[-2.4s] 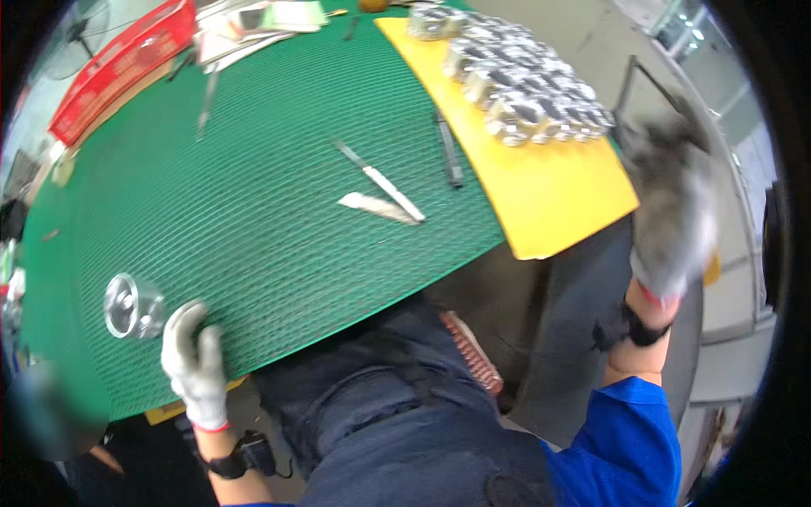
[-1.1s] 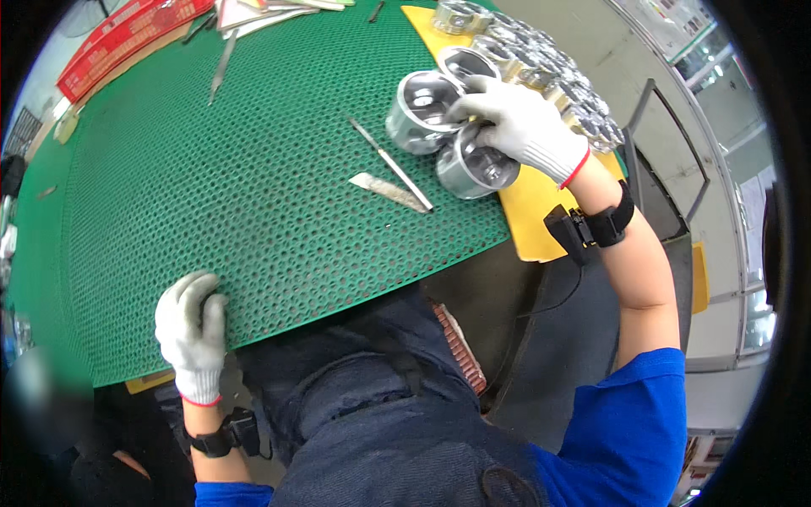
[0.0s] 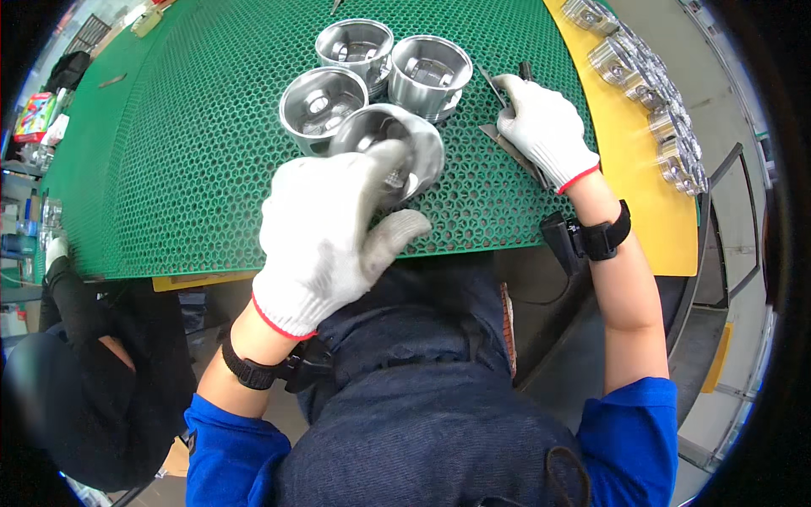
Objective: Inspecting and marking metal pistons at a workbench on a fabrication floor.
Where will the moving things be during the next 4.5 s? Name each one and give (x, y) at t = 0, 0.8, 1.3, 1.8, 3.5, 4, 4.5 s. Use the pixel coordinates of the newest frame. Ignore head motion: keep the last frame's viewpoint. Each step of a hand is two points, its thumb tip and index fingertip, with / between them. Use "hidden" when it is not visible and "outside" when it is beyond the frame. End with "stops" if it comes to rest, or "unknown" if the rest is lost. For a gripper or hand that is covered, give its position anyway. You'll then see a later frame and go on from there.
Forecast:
silver metal piston: (390, 152) (361, 264) (360, 263) (355, 238) (136, 170) hidden hidden
silver metal piston: (322, 109) (322, 109) (322, 109) (322, 109) (313, 253) (327, 268) (321, 201)
thin metal file: (504, 104) (467, 183) (434, 248) (426, 237) (426, 239) (390, 237) (363, 253)
left hand: (402, 222)/(401, 161) (342, 292)/(340, 245) (343, 291)/(346, 243) (359, 279)/(342, 238) (322, 295)/(308, 262) (325, 305)/(312, 260) (310, 210)/(305, 204)
right hand: (499, 112)/(503, 89) (513, 211)/(486, 180) (452, 269)/(426, 243) (463, 249)/(436, 224) (457, 251)/(430, 227) (411, 257)/(386, 233) (418, 256)/(377, 231)

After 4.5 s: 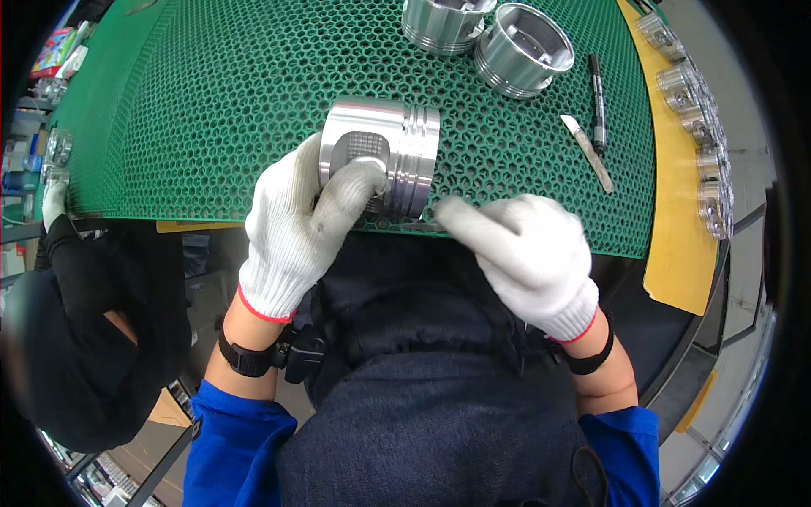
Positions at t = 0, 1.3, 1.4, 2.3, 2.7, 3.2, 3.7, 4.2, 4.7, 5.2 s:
silver metal piston: (383, 157) (408, 270) (408, 300) (248, 111) (198, 73) stops
silver metal piston: (523, 51) (523, 51) (523, 51) (523, 51) (523, 51) (420, 153) (413, 245) (424, 189) (438, 146) (261, 38)
thin metal file: (424, 227) (574, 181) (573, 229) (622, 226) (639, 233) (520, 263) (479, 217) (473, 234) (467, 230) (544, 187)
flat blade with taped handle: (588, 153) hidden hidden (625, 156) (609, 150) stops
left hand: (376, 166)/(364, 157) (411, 265)/(382, 173) (430, 309)/(397, 211) (241, 99)/(228, 70) (456, 116)/(508, 46) (428, 203)/(415, 163) (390, 283)/(397, 236) (424, 241)/(407, 203) (429, 135)/(414, 123) (408, 62)/(435, 1)
right hand: (483, 241)/(449, 205) (598, 209)/(598, 187) (594, 246)/(596, 232) (640, 201)/(631, 173) (640, 210)/(622, 186) (542, 277)/(532, 276) (496, 242)/(480, 270) (492, 257)/(505, 250) (494, 244)/(511, 237) (561, 197)/(572, 202)

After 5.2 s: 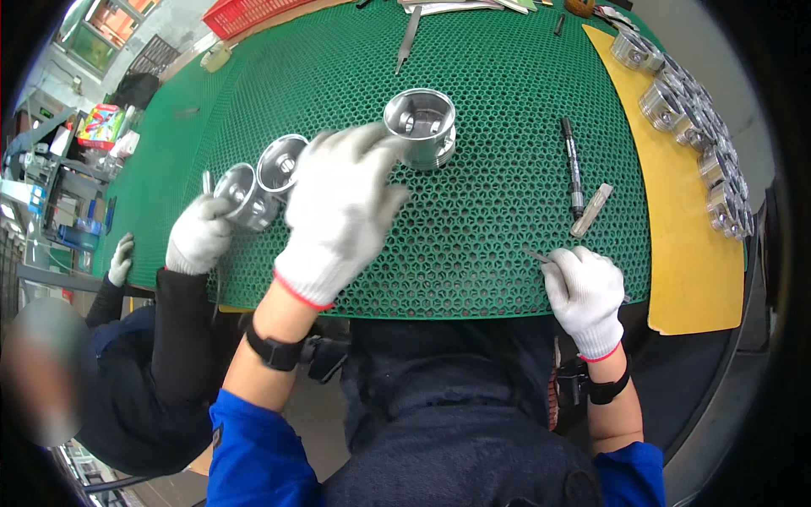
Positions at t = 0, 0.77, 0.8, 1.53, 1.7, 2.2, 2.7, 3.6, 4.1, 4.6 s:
silver metal piston: (421, 128) (398, 307) (399, 308) (402, 254) (400, 242) (345, 258) (241, 222) (234, 210) hidden hidden
silver metal piston: hidden hidden hidden hidden hidden hidden hidden (737, 218) (730, 221) (692, 218)
silver metal piston: hidden hidden hidden hidden hidden hidden hidden (720, 201) (715, 205) (710, 241)
silver metal piston: hidden hidden hidden hidden hidden hidden hidden (714, 166) (709, 165) (707, 193)
thin metal file: (540, 257) (487, 282) (480, 277) (459, 288) (455, 291) (509, 170) (534, 219) stops
left hand: (394, 189)/(400, 137) (388, 340)/(385, 307) (389, 341)/(388, 308) (399, 276)/(392, 261) (389, 241)/(390, 233) (273, 251)/(322, 225) (249, 235)/(231, 206) (336, 262)/(341, 239) (338, 263)/(340, 243) (367, 261)/(369, 241)
right hand: (547, 266)/(558, 268) (494, 302)/(491, 299) (483, 300)/(483, 299) (463, 300)/(481, 292) (466, 298)/(479, 290) (534, 234)/(514, 196) (589, 353)/(597, 309) (736, 226)/(736, 211) (722, 193)/(715, 170) (722, 222)/(721, 203)

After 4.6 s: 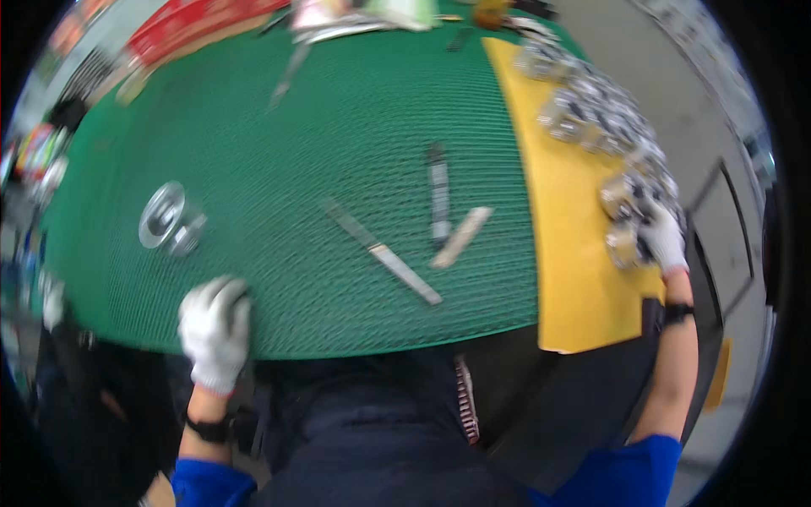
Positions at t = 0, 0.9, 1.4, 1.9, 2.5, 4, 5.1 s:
silver metal piston: (597, 228) (268, 266) (266, 272) (277, 352) (283, 362) (221, 396) (270, 407)
silver metal piston: (627, 245) (215, 258) stops
silver metal piston: (621, 196) (242, 203) stops
thin metal file: (384, 253) (384, 253) (359, 227) (352, 283) (347, 351) hidden (391, 412)
flat blade with taped handle: (461, 237) (461, 237) (461, 237) (461, 237) (461, 237) (489, 259) (351, 395)
left hand: (242, 303)/(239, 285) (191, 369)/(183, 356) (297, 352)/(274, 298) (286, 389)/(271, 358) (278, 388)/(272, 362) (175, 418)/(203, 354) (247, 430)/(256, 389)
right hand: (642, 223)/(639, 204) (259, 213)/(236, 208) (397, 242)/(378, 214) (383, 361)/(355, 332) (369, 365)/(345, 343) (515, 287)/(508, 264) (398, 379)/(358, 368)

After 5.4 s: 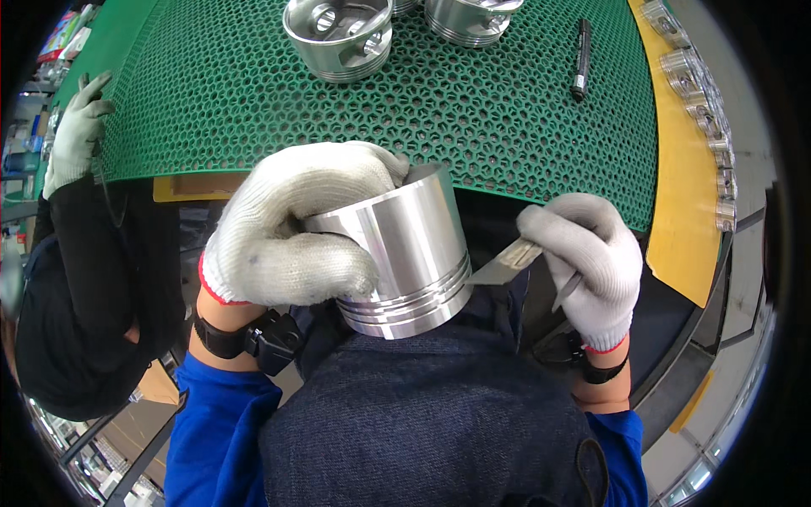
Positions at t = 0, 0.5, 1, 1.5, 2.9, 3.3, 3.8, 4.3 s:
silver metal piston: (395, 251) (400, 248) (412, 221) (384, 221) (369, 236) (384, 238) (376, 248) hidden
thin metal file: (568, 289) (598, 196) (608, 136) (610, 97) hidden (661, 283) (585, 193) (646, 207)
flat blade with taped handle: (507, 262) (515, 250) (557, 97) (567, 113) stops
black marker pen: (582, 60) (582, 60) (582, 60) (582, 60) (512, 193) (513, 185) (461, 185) (577, 157)
left hand: (370, 296)/(388, 230) (375, 299)/(394, 220) (387, 224)/(381, 172) (305, 161)/(347, 157) (344, 159)/(347, 145) (382, 193)/(384, 173) (421, 218)/(392, 159) unknown
right hand: (542, 248)/(524, 218) (538, 234)/(526, 203) (574, 119)/(565, 84) (605, 106)/(607, 90) (579, 240)/(577, 193) (581, 242)/(577, 186) (547, 207)/(511, 171) (623, 197)/(601, 170)

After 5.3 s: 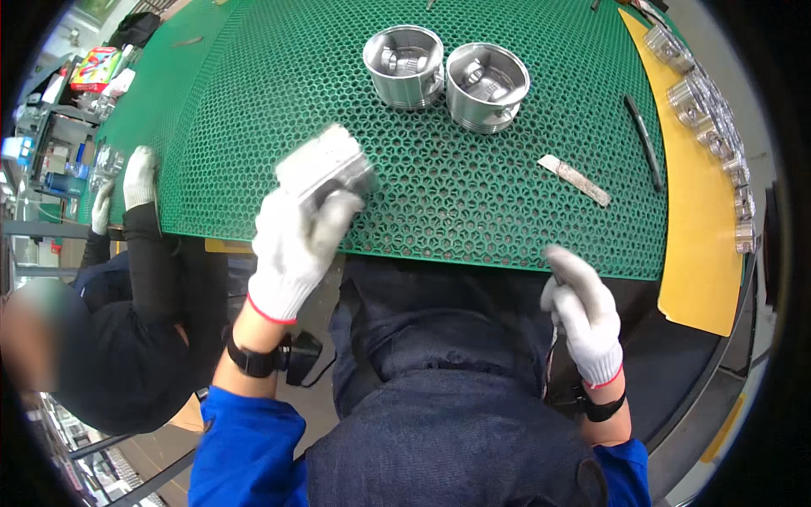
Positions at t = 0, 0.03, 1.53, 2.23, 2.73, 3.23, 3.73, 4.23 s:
silver metal piston: (326, 174) (330, 184) (472, 204) (231, 130) (230, 124) (230, 124) hidden hidden
silver metal piston: (485, 86) (485, 86) (485, 86) (485, 86) (451, 100) (411, 229) (421, 267) (428, 236)
thin metal file: hidden hidden (497, 253) (555, 200) (551, 202) (557, 199) (490, 248) (487, 257)
left hand: (363, 214)/(345, 185) (364, 219)/(350, 192) (465, 205)/(452, 189) (245, 133)/(229, 97) (441, 151)/(436, 133) (395, 264)/(385, 232) (415, 313)/(408, 263) (424, 272)/(411, 247)
right hand: (554, 297)/(543, 258) (550, 296)/(538, 258) (530, 273)/(510, 243) (575, 221)/(568, 194) (571, 225)/(565, 193) (571, 222)/(566, 199) (507, 264)/(477, 260) (513, 278)/(489, 251)

